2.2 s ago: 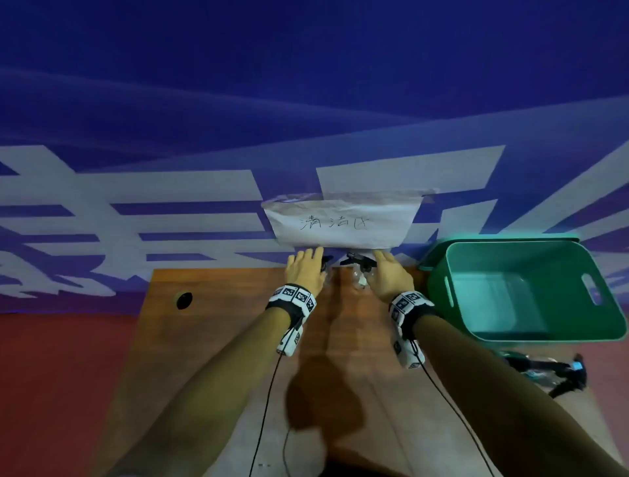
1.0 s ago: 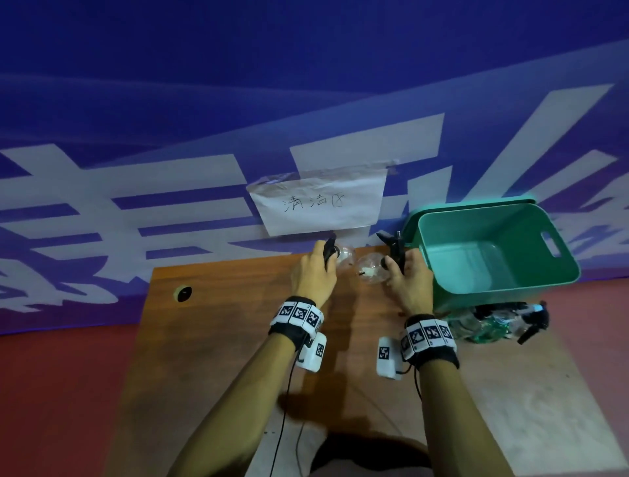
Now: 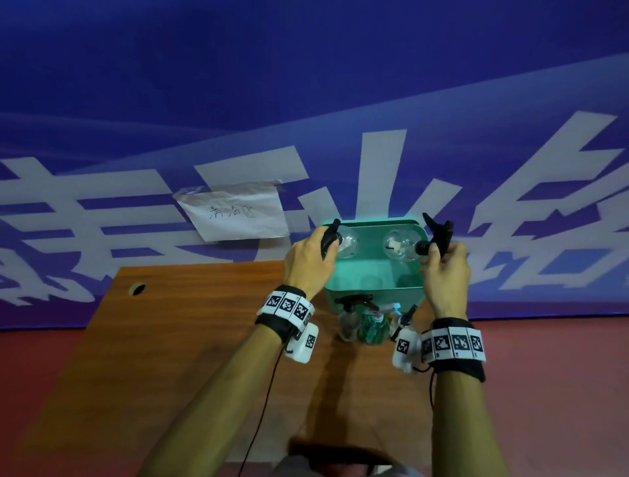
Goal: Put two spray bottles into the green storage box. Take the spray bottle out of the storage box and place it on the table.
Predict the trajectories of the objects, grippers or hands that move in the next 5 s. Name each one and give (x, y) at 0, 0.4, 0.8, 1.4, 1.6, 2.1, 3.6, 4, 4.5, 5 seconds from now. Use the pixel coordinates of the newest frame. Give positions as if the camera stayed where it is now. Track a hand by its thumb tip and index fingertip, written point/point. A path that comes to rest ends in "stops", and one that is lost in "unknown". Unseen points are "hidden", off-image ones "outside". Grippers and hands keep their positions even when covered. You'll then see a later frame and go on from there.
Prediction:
small clear spray bottle with black trigger: (340, 241) (345, 243) (348, 252) (348, 247) (328, 246) (288, 311) (289, 343) (286, 344) (274, 348) (267, 351)
small clear spray bottle with black trigger: (413, 245) (419, 249) (408, 257) (388, 248) (359, 263) (325, 313) (312, 342) (309, 337) hidden hidden
left hand: (337, 240)/(332, 231) (338, 242)/(335, 230) (343, 249)/(342, 245) (350, 241)/(347, 238) (334, 242)/(330, 240) (285, 312)/(290, 304) (286, 350)/(291, 339) (284, 363)/(277, 337) (293, 366)/(282, 351) (289, 361)/(277, 354)
right hand: (435, 245)/(438, 252) (435, 256)/(439, 260) (422, 262)/(426, 265) (403, 226)/(406, 233) (370, 230)/(374, 234) (309, 300)/(308, 295) (323, 341)/(326, 338) (314, 341)/(319, 331) (280, 351)/(276, 340) (280, 344)/(282, 347)

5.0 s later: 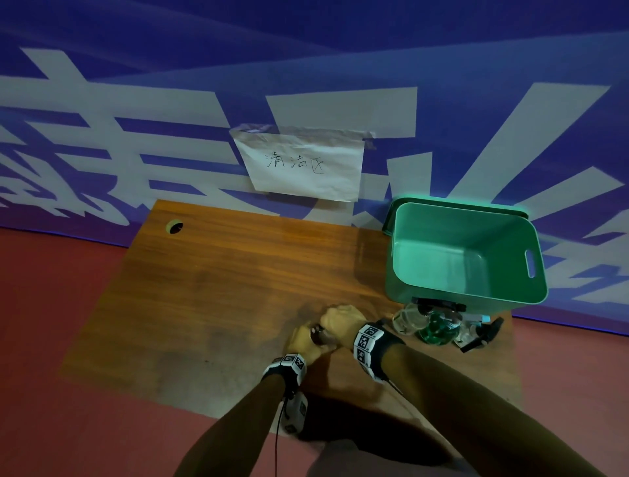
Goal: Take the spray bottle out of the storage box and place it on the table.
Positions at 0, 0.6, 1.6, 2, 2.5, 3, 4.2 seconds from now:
small clear spray bottle with black trigger: (319, 335) (324, 322) (330, 321) (334, 323) (332, 321) (338, 313) (338, 313)
left hand: (339, 348)/(324, 334) (337, 337)/(332, 328) (340, 338)/(335, 328) (343, 346)/(325, 322) (335, 349)/(324, 338) (363, 352)/(356, 352) (366, 346)/(367, 342)
right hand: (335, 331)/(335, 334) (339, 319)/(335, 316) (339, 328)/(340, 317) (360, 327)/(364, 300) (387, 333)/(377, 327) (376, 334)/(379, 333) (384, 339)/(392, 340)

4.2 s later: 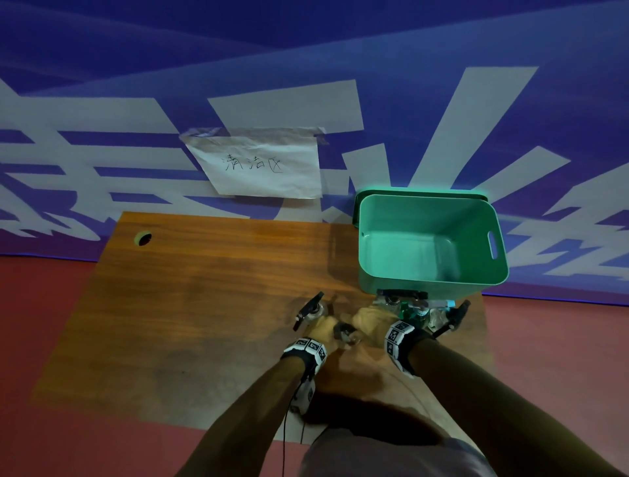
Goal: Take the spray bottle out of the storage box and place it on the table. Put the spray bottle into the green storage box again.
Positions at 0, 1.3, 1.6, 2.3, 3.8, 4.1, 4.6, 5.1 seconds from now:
small clear spray bottle with black trigger: (313, 311) (313, 311) (313, 311) (313, 311) (325, 300) (351, 258) (416, 210) (407, 231)
small clear spray bottle with black trigger: (346, 333) (345, 333) (345, 334) (346, 333) (371, 238) (428, 192) (490, 192) (471, 234)
left hand: (341, 341)/(342, 337) (341, 340)/(335, 324) (339, 345)/(344, 334) (336, 340)/(342, 339) (324, 291)/(313, 297) (351, 243)/(335, 252) (418, 200)/(399, 207) (407, 215)/(396, 214)
right hand: (355, 332)/(363, 333) (355, 341)/(358, 335) (355, 338)/(357, 333) (352, 335)/(354, 329) (382, 234)/(387, 222) (438, 192)/(448, 184) (507, 192)/(523, 187) (473, 227)/(483, 227)

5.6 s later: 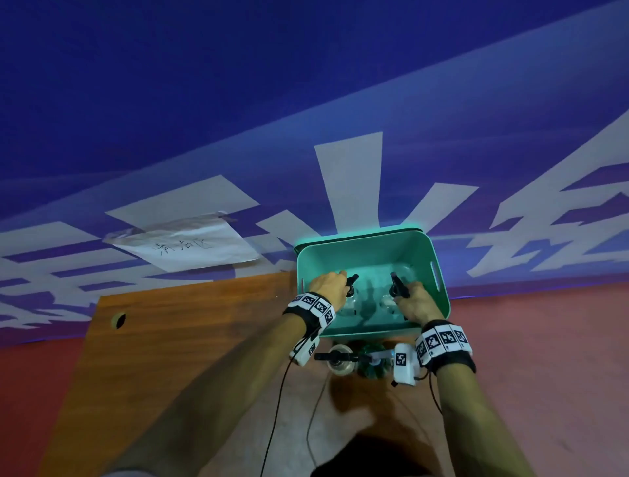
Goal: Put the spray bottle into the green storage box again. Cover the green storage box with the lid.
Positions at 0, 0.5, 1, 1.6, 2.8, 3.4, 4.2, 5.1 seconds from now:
small clear spray bottle with black trigger: (351, 293) (352, 299) (348, 300) (341, 306) stops
green storage box lid: (359, 233) (359, 233) (359, 233) (359, 233) (359, 233) (348, 242) (354, 231) (354, 238)
left hand: (344, 285)/(340, 281) (345, 294)/(342, 286) (343, 294)/(342, 286) (336, 285)/(337, 276) (360, 368)/(341, 338) (315, 257)/(305, 252) (311, 249)/(310, 232) (254, 219)/(264, 232)
right hand: (396, 298)/(403, 291) (396, 298)/(405, 294) (396, 300)/(404, 298) (389, 268)/(395, 264) (395, 326)/(400, 326) (392, 231)/(397, 231) (397, 220)/(394, 224) (417, 195)/(423, 207)

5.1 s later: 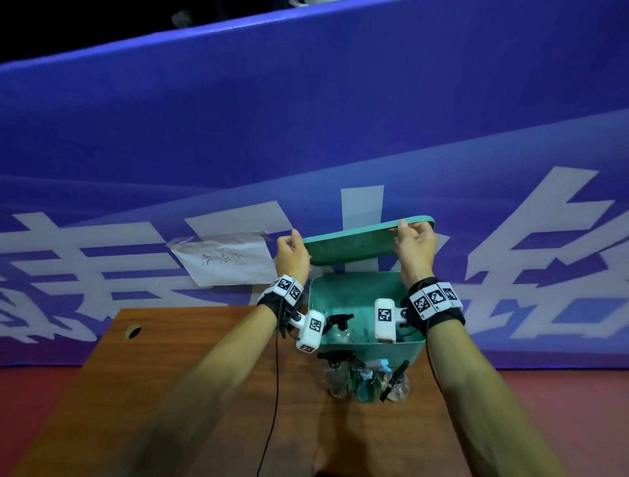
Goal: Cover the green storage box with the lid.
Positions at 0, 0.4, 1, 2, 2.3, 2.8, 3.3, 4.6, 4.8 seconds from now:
green storage box lid: (362, 241) (361, 280) (369, 292) (368, 296) (368, 302) stops
left hand: (294, 230)/(298, 242) (307, 280)/(297, 280) (316, 330)/(309, 319) (318, 325)/(308, 317) (313, 321)/(306, 326) (313, 322)/(305, 327) (314, 326)/(307, 329) (333, 342)/(315, 328) (333, 343)/(316, 327)
right hand: (403, 224)/(406, 230) (408, 284)/(406, 291) (429, 320)/(439, 327) (425, 318)/(435, 327) (431, 319)/(437, 334) (428, 322)/(432, 335) (430, 320)/(433, 336) (418, 320)/(431, 319) (423, 321)/(430, 321)

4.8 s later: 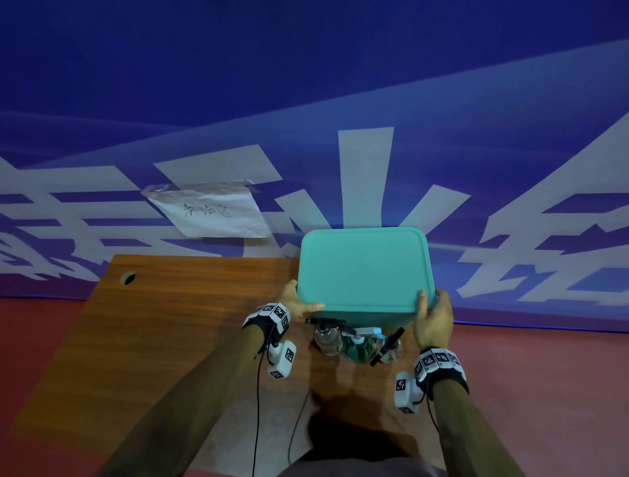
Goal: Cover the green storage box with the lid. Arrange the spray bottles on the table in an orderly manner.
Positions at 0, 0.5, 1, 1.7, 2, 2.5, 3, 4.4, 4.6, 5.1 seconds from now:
tall clear spray bottle with black trigger: (328, 337) (328, 337) (328, 337) (328, 337) (328, 337) (328, 337) (328, 337) (329, 342) (327, 341) (276, 343)
green spray bottle with light blue trigger: (360, 346) (360, 346) (360, 346) (360, 346) (360, 346) (360, 346) (360, 346) (356, 348) (353, 348) (310, 354)
left hand: (324, 307)/(307, 288) (324, 307)/(309, 291) (325, 305)/(312, 289) (310, 239)/(307, 240) (313, 238)/(314, 237) (319, 236)/(317, 241) (323, 248)/(309, 247) (326, 337)/(319, 325) (320, 334)/(313, 323) (264, 328)/(257, 325)
right hand: (425, 291)/(433, 290) (428, 290)/(435, 297) (417, 281)/(431, 278) (418, 238)/(423, 237) (414, 233)/(415, 236) (413, 234)/(413, 239) (410, 234)/(415, 240) (362, 333)/(364, 334) (356, 334)/(359, 331) (291, 328)/(305, 321)

